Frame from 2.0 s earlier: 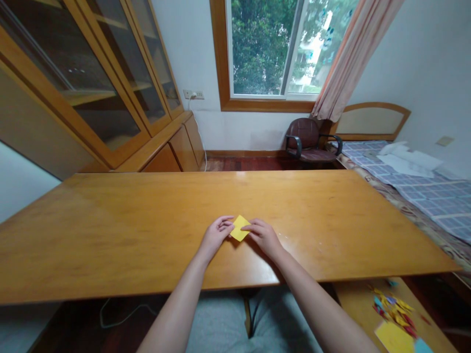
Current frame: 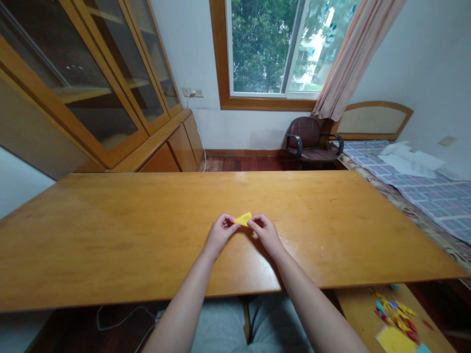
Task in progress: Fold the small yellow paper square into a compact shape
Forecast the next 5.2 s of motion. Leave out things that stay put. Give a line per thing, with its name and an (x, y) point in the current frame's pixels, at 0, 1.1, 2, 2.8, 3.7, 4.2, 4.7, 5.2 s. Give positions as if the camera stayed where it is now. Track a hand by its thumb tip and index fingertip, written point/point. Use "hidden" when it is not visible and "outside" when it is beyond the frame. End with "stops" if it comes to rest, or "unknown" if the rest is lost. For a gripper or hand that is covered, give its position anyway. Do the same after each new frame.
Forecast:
right hand: (249, 223)/(250, 223) (249, 223)/(250, 214) stops

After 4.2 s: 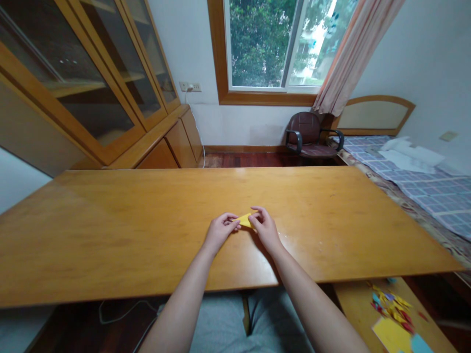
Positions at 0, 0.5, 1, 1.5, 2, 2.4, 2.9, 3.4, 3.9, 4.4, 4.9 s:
left hand: (240, 221)/(237, 219) (239, 222)/(238, 219) (240, 222)/(238, 219) (240, 221)/(237, 220) (232, 215)/(233, 214) (240, 221)/(240, 226) stops

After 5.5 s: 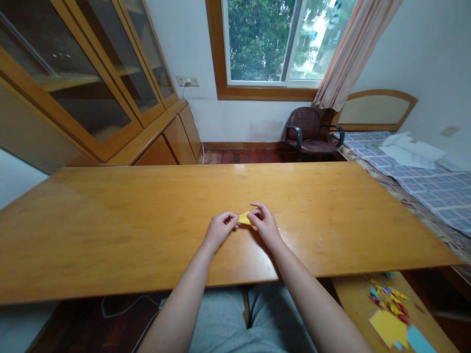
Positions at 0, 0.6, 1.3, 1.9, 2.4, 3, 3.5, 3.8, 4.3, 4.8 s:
small yellow paper square: (245, 219) (245, 219) (244, 218) (244, 214) (237, 208) (242, 212) (239, 220) stops
left hand: (238, 218)/(238, 222) (239, 218)/(239, 222) (240, 219)/(240, 223) (238, 217)/(238, 221) (231, 211)/(231, 215) (237, 215)/(235, 219) (237, 217)/(235, 217) stops

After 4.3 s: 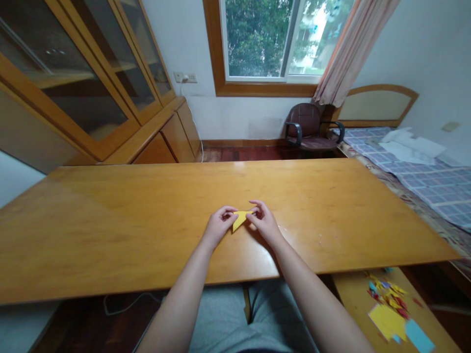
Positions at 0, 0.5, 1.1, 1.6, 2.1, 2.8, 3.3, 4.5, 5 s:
right hand: (248, 215)/(250, 203) (248, 214)/(250, 202) (251, 211)/(252, 201) (248, 213)/(251, 200) (255, 208)/(253, 199) (249, 212)/(251, 205) (246, 213)/(245, 218) stops

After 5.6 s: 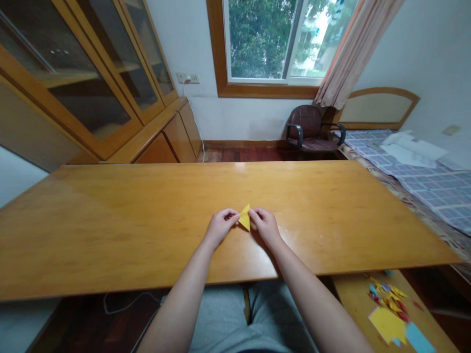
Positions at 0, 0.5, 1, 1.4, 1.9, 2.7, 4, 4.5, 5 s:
small yellow paper square: (245, 218) (244, 219) (241, 213) (241, 213) (240, 211) (236, 220) (233, 215) stops
left hand: (239, 216)/(239, 218) (239, 216)/(238, 218) (236, 214)/(235, 215) (235, 212)/(234, 214) (234, 212)/(233, 214) (236, 214)/(233, 219) (239, 215)/(237, 216) (231, 211)/(232, 212) (226, 208)/(225, 208)
right hand: (250, 212)/(248, 219) (245, 215)/(246, 224) (244, 216)/(242, 220) (246, 215)/(244, 221) (245, 215)/(242, 218) (241, 221)/(239, 225) (242, 220)/(240, 222) (247, 215)/(246, 220) (250, 213)/(249, 217)

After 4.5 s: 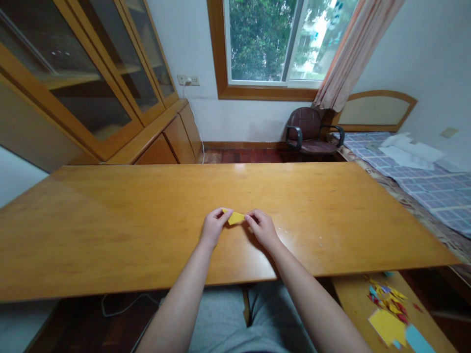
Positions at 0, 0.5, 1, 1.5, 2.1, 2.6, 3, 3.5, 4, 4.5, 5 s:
right hand: (247, 217)/(246, 221) (250, 215)/(249, 219) (245, 218)/(243, 220) (244, 220)/(242, 222) (248, 217)/(247, 220) (251, 212)/(249, 213) (247, 216)/(246, 219) (249, 214)/(248, 217) (250, 213)/(249, 217) (252, 211)/(250, 216) (254, 210)/(252, 214)

